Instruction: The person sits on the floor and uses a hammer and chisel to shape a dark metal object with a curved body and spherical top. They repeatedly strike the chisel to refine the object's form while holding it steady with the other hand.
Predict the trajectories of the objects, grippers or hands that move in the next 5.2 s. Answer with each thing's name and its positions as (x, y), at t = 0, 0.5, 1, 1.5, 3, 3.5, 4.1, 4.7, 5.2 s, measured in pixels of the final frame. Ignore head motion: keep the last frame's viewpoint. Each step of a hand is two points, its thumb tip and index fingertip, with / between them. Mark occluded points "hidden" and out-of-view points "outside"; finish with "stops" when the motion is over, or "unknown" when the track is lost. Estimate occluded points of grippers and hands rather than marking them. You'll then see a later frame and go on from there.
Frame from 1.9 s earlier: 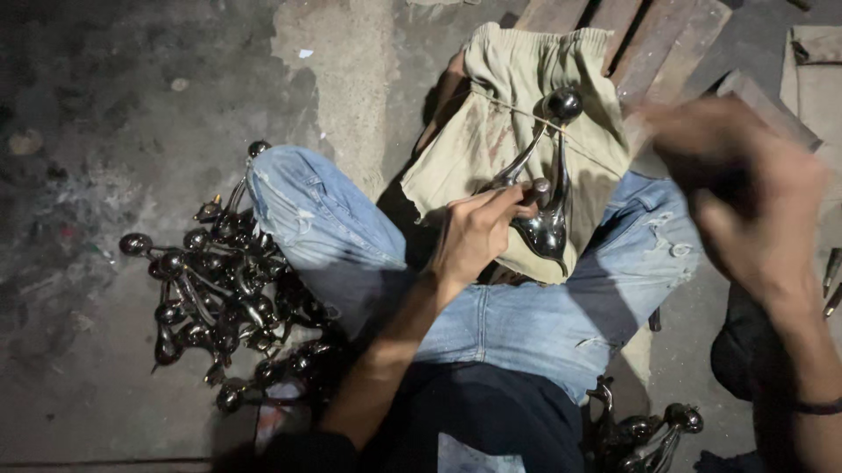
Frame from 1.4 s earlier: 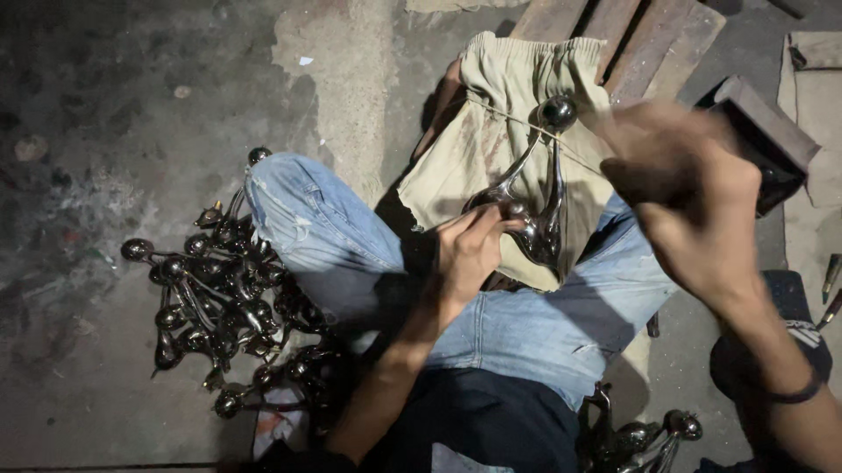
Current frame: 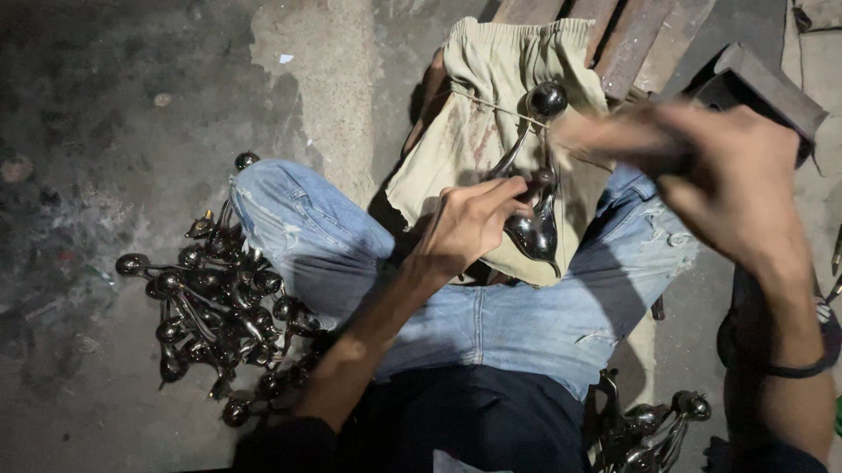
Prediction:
small metal chisel with red band: (533, 189) (547, 193) (558, 204) (564, 226) (486, 137) (487, 126) (522, 171) (554, 196) (518, 156)
wooden striking stick (mallet): (629, 139) (671, 162) (707, 201) (642, 242) (709, 196) (690, 212) (709, 187) (655, 198) (686, 124)
left hand: (515, 209)/(527, 183) (512, 207)/(541, 187) (527, 211)/(557, 196) (533, 211)/(578, 213) (498, 164)/(499, 135) (491, 156)/(501, 128) (516, 187)/(542, 145) (525, 210)/(569, 187) (502, 168)/(517, 132)
right hand: (662, 168)/(642, 114) (671, 202)/(673, 142) (667, 219)/(696, 189) (652, 250)/(676, 225) (657, 210)/(711, 193) (640, 212)/(694, 198) (660, 197)/(669, 203) (621, 206)/(649, 170) (634, 169)/(655, 122)

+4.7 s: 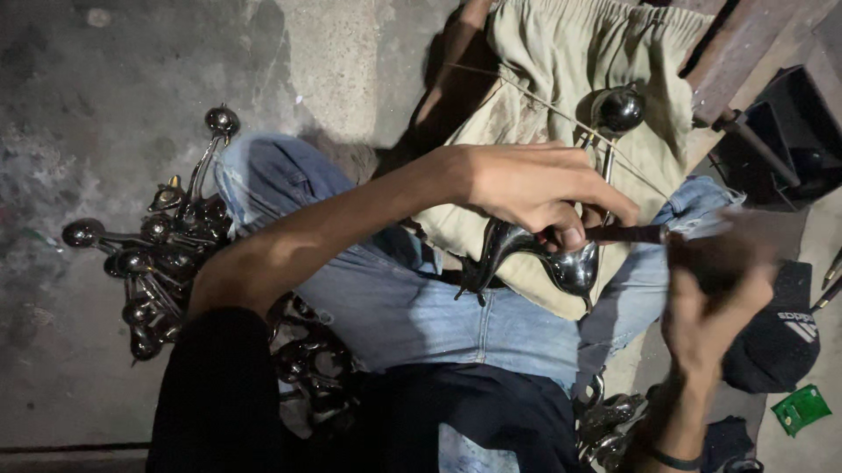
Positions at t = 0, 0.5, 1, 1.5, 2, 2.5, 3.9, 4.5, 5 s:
small metal chisel with red band: (608, 235) (593, 209) (523, 206) (522, 206) (590, 218) (606, 256) (593, 254) (584, 206) (549, 185)
wooden striking stick (mallet): (721, 252) (795, 185) (612, 148) (575, 140) (786, 190) (724, 300) (769, 327) (716, 215) (677, 110)
left hand: (571, 247)/(625, 226) (566, 213)/(603, 184) (517, 208)/(517, 185) (524, 213)/(531, 210) (563, 209)/(592, 208) (575, 252)/(629, 248) (549, 232)/(601, 250) (536, 207)/(598, 179) (530, 199)/(539, 164)
right hand: (676, 249)/(722, 219) (709, 219)/(757, 176) (686, 171)/(641, 83) (682, 153)/(613, 61) (699, 231)/(744, 180) (668, 297)/(724, 275) (681, 305)/(771, 299) (712, 252)/(731, 200) (692, 154)/(702, 70)

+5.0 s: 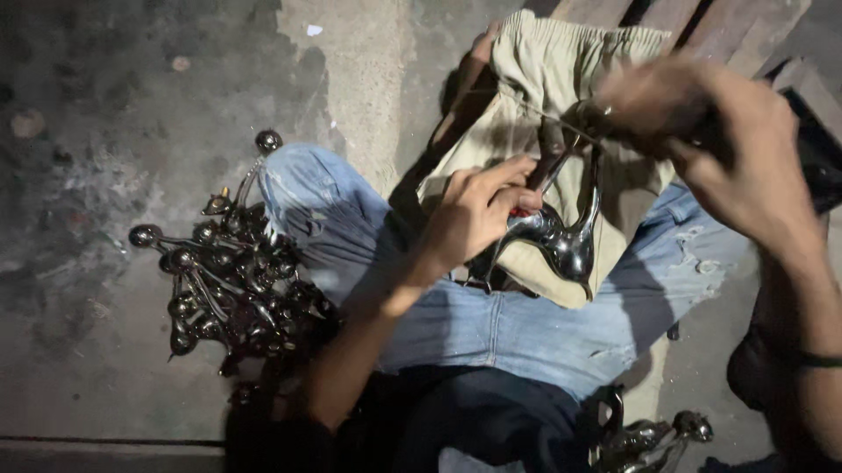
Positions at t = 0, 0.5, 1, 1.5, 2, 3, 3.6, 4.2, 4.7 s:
small metal chisel with red band: (543, 179) (505, 180) (495, 189) (487, 203) (532, 189) (574, 202) (578, 215) (578, 251) (523, 190)
wooden striking stick (mallet): (651, 112) (552, 56) (478, 77) (515, 86) (748, 257) (753, 166) (755, 203) (688, 288) (757, 258)
left hand: (527, 193)/(533, 160) (510, 185)/(514, 188) (502, 198)/(502, 197) (499, 212)/(494, 211) (533, 212)/(531, 199) (532, 204)/(567, 191) (552, 207)/(596, 202) (547, 226)/(596, 233) (538, 205)/(534, 197)
right hand: (669, 148)/(668, 77) (618, 85)/(585, 4) (558, 76)/(493, 27) (610, 126)/(547, 42) (684, 227)/(719, 225) (709, 219)/(703, 168) (690, 227)/(712, 182) (649, 285)/(686, 253) (715, 253)/(752, 232)

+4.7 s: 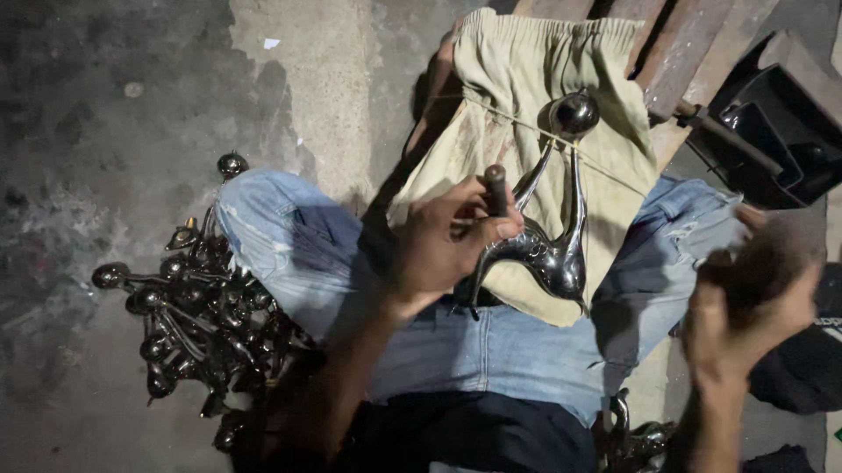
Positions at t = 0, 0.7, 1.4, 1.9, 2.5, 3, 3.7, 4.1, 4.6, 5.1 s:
small metal chisel with red band: (497, 204) (500, 209) (513, 209) (555, 192) (597, 219) (617, 256) (603, 226) (611, 242) (599, 218) (573, 198)
wooden striking stick (mallet): (763, 260) (480, 150) (598, 77) (761, 72) (684, 208) (709, 270) (778, 324) (767, 252) (706, 220) (734, 151)
left hand: (515, 219)/(510, 210) (496, 224)/(511, 224) (526, 209)/(523, 186) (549, 209)/(560, 171) (567, 231)/(601, 204) (578, 261)/(627, 246) (581, 240)/(637, 203) (574, 245)/(629, 229) (555, 216)/(604, 199) (550, 213)/(581, 182)
right hand: (716, 256)/(755, 231) (587, 129)/(529, 65) (683, 138)/(618, 78) (708, 158)/(764, 38) (695, 250)/(733, 164) (689, 298)/(782, 251) (699, 289)/(761, 284) (695, 268)/(715, 272) (679, 257)/(696, 248) (682, 204)/(682, 159)

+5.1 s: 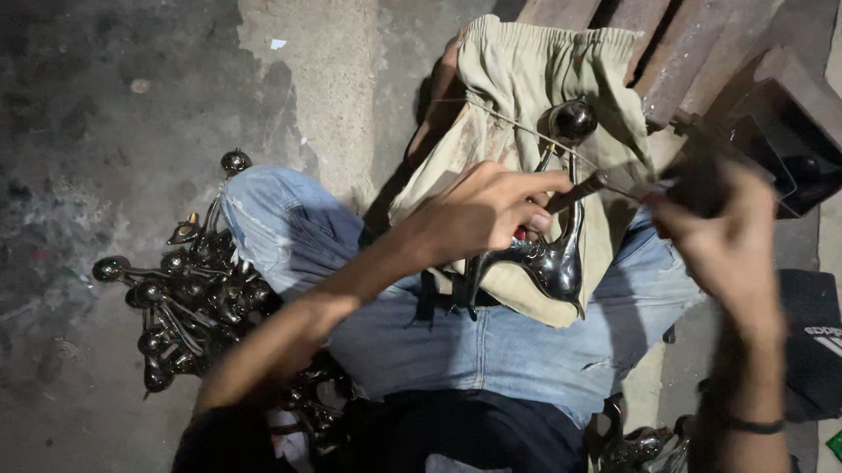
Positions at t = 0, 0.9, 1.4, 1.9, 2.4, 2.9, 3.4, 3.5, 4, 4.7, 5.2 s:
small metal chisel with red band: (566, 201) (485, 220) (481, 225) (484, 229) (508, 220) (521, 221) (548, 225) (546, 224) (563, 244) (582, 277) (515, 186)
wooden striking stick (mallet): (717, 160) (606, 121) (460, 166) (504, 187) (564, 119) (596, 179) (680, 200) (764, 205) (640, 244) (646, 296) (739, 318)
left hand: (543, 215)/(574, 186) (488, 226)/(495, 225) (483, 233)/(492, 231) (493, 238)/(498, 241) (509, 227)/(512, 220) (511, 228)/(523, 231) (530, 224)/(553, 209) (524, 221)/(550, 217) (539, 258)/(579, 239) (548, 255)/(597, 269) (518, 199)/(538, 186)
right hand: (669, 209)/(668, 167) (658, 171)/(660, 113) (579, 129)/(541, 103) (602, 168)/(556, 119) (660, 178)/(615, 109) (688, 213)/(671, 141) (688, 257)/(707, 186) (701, 237)/(740, 178) (659, 274)/(683, 225) (646, 301)/(707, 280) (681, 295)/(715, 291)

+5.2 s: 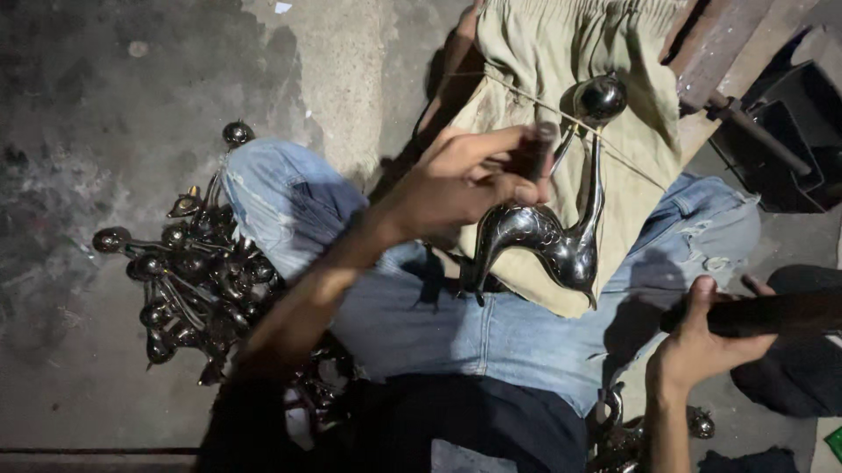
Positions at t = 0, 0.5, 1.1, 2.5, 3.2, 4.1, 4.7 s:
small metal chisel with red band: (537, 166) (541, 196) (527, 205) (504, 187) (505, 182) (522, 168) (589, 177)
wooden striking stick (mallet): (763, 315) (737, 188) (569, 163) (727, 151) (496, 114) (575, 115) (737, 188)
left hand: (539, 180)/(562, 166) (525, 209)/(541, 192) (515, 205)/(518, 217) (527, 196)/(512, 191) (522, 199)/(505, 197) (547, 185)/(519, 184) (583, 204)/(607, 162)
right hand: (701, 288)/(738, 286) (712, 232)/(767, 190) (673, 176)/(626, 113) (688, 202)/(733, 147) (636, 58)/(542, 17) (764, 122)/(661, 72) (667, 223)/(705, 221)

